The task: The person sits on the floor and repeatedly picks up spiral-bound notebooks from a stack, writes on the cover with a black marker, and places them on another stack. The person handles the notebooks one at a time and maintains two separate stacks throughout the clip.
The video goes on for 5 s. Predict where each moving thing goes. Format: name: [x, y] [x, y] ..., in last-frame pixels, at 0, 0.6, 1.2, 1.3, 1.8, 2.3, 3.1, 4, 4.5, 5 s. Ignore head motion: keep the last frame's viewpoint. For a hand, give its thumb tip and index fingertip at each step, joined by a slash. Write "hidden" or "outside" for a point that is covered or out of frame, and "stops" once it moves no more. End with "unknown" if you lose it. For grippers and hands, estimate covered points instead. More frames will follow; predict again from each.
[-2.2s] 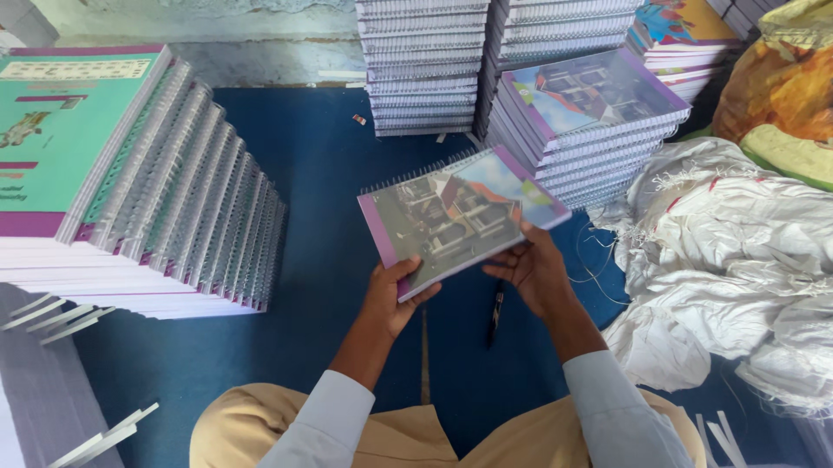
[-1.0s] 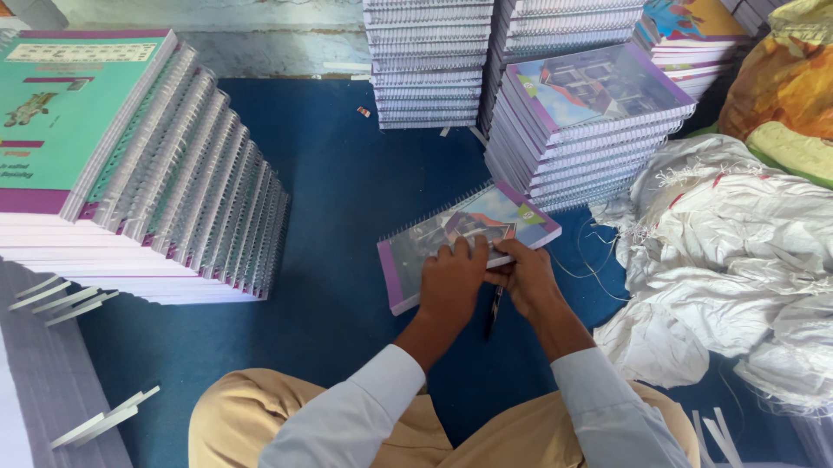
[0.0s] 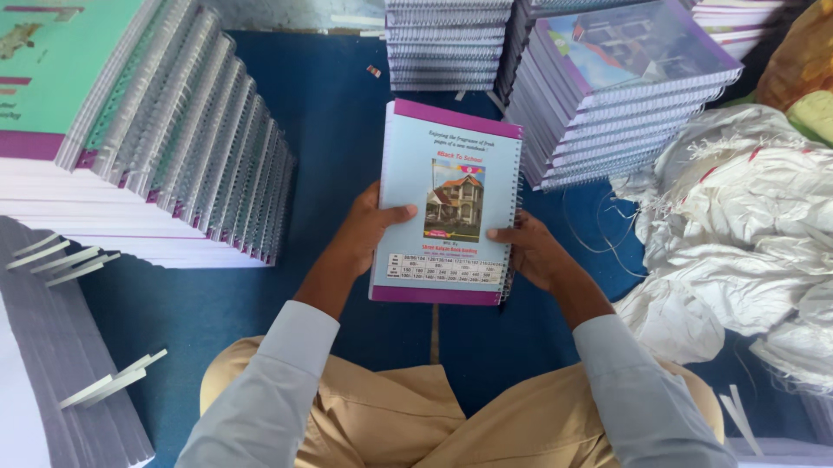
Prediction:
spiral notebook with light blue and purple cover: [448, 203] [423, 240] [409, 252] stops
black marker: [508, 289] [508, 289] [508, 289] [508, 289] [505, 276] [476, 274] [450, 293] [438, 297] [429, 298] [460, 282]
left hand: [412, 211]/[404, 182] [391, 240]/[380, 218] [380, 247]/[373, 234] [378, 247]/[373, 236] [380, 272]/[371, 247] [379, 269]/[371, 251] [382, 271]/[363, 247] stops
right hand: [489, 231]/[488, 213] [455, 246]/[475, 230] [473, 258]/[483, 246] [482, 255]/[497, 255] [494, 285]/[509, 298] [464, 270]/[464, 272] [444, 287]/[441, 283] [445, 286]/[441, 284] [446, 284]/[443, 280] [486, 266]/[491, 287]

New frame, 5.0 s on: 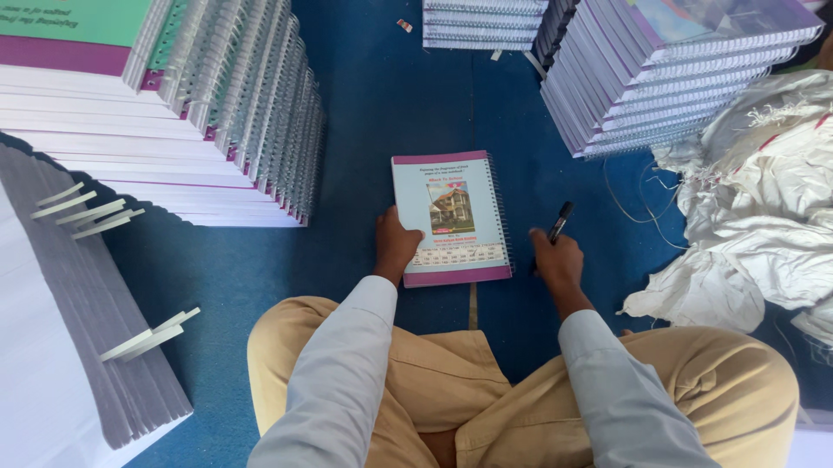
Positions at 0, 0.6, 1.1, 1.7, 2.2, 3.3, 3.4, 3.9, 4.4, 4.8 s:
spiral notebook with light blue and purple cover: [450, 217] [453, 215] [456, 206] [464, 148] [415, 1] outside outside outside outside outside
black marker: [553, 234] [543, 240] [517, 247] stops
left hand: [421, 233]/[404, 208] [423, 227]/[409, 203] [428, 220]/[415, 192] [424, 154]/[418, 117] outside outside outside outside outside outside
right hand: [534, 231]/[537, 253] [531, 247]/[547, 255] [512, 227]/[529, 219] [525, 190]/[517, 173] [517, 54]/[512, 34] outside outside outside outside outside

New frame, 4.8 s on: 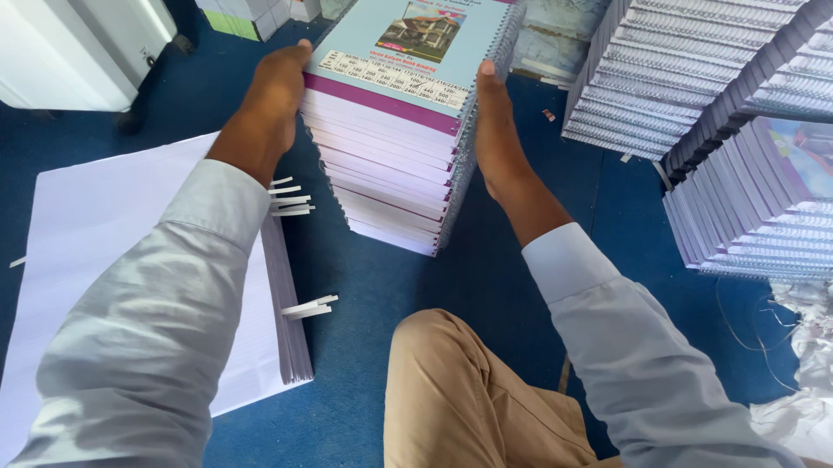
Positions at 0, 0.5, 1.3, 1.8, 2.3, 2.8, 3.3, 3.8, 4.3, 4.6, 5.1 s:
spiral notebook with light blue and purple cover: [414, 43] [416, 43] [385, 63] stops
spiral notebook with light blue and purple cover: [804, 159] [804, 159] [804, 159] [804, 159] [804, 159] [812, 174] [798, 180] [775, 188] [779, 180] [771, 178] [693, 193]
left hand: [304, 40]/[318, 54] [301, 47]/[320, 57] [581, 126]/[591, 97] [714, 237]/[723, 218] [811, 238]/[828, 212] [809, 216]/outside [795, 219]/[817, 215] [810, 231]/outside [826, 212]/outside [824, 195]/outside [758, 188]/[765, 170]
right hand: [489, 71]/[468, 65] [483, 81]/[480, 72] [657, 165]/[605, 177] [782, 259]/[727, 271] [692, 304]/[688, 314] [715, 293]/[710, 298] [720, 295]/[718, 295] [719, 305]/[721, 299] [715, 307]/[717, 301] [708, 307]/[711, 300] [713, 274]/[697, 266]

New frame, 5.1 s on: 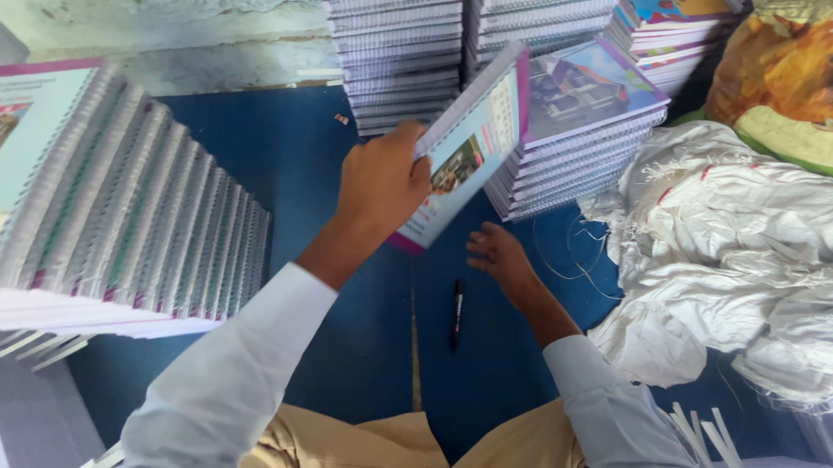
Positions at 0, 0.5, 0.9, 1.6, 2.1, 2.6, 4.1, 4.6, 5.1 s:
spiral notebook with light blue and purple cover: [462, 149] [403, 247] [389, 285] [387, 301] stops
black marker: [456, 313] [456, 313] [456, 313] [456, 313] [456, 313] [462, 294] [383, 263] [383, 261] [388, 257]
left hand: [423, 157]/[421, 135] [348, 262]/[345, 248] [342, 298]/[339, 289] [349, 310]/[348, 308] [350, 313]/[342, 310] [353, 319]/[338, 309] stops
right hand: [485, 232]/[485, 223] [440, 259]/[438, 245] [414, 278]/[423, 259] [417, 290]/[430, 281] [444, 307]/[467, 321] [453, 295]/[460, 307] [360, 265]/[362, 260] [363, 264]/[364, 258] [368, 258]/[368, 258]

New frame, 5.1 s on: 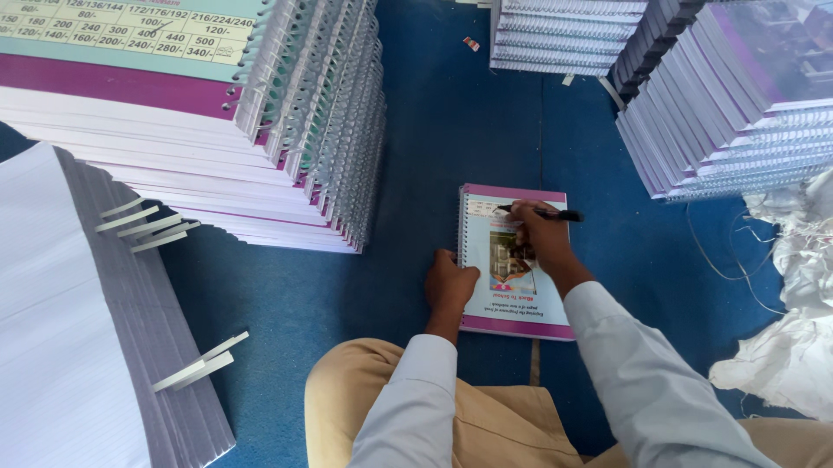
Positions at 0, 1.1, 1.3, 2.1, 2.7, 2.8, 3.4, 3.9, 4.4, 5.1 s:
spiral notebook with light blue and purple cover: [514, 261] [510, 260] [511, 260] [515, 256] [534, 248] [536, 244] [569, 125] outside outside outside
black marker: [541, 212] [624, 283] [626, 283] stops
left hand: [475, 272]/[453, 256] [477, 273]/[456, 258] [478, 273]/[458, 259] [492, 272]/[469, 243] [501, 267]/[479, 232] [504, 263]/[481, 227] [530, 129]/[503, 101] outside outside outside
right hand: [515, 209]/[512, 209] [611, 277]/[633, 294] [611, 276]/[637, 295] [555, 275]/[574, 275] [599, 260]/[583, 251] [607, 258]/[591, 245] [700, 155]/[665, 142] outside outside outside

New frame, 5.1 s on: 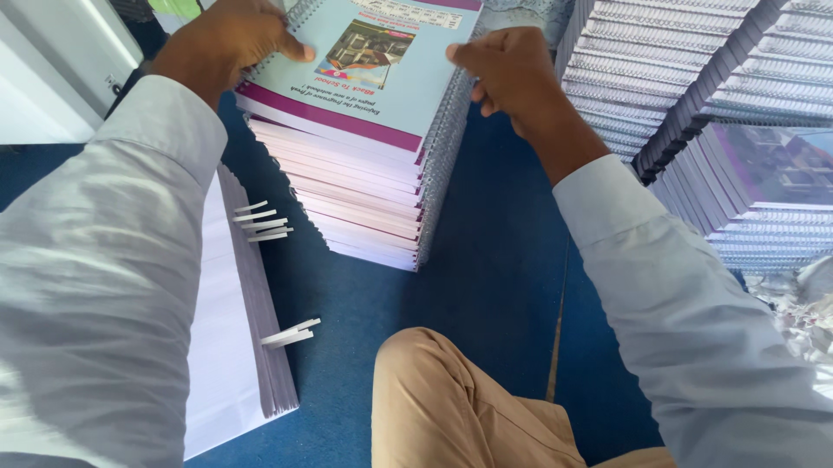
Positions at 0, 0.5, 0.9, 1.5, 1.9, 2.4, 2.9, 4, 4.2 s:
left hand: [315, 57]/[303, 31] [312, 61]/[299, 31] [313, 63]/[296, 46] [305, 41]/[292, 20] [460, 64]/[441, 37] [621, 235]/[624, 212] [663, 267]/[660, 253] [757, 211]/[760, 199] [755, 218]/[761, 201]
right hand: [452, 54]/[464, 68] [452, 97]/[464, 67] [449, 94]/[463, 68] [467, 90]/[469, 85] [530, 129]/[527, 126] [654, 228]/[645, 223] [727, 283]/[715, 280] [768, 265]/[759, 256] [772, 264]/[763, 254]

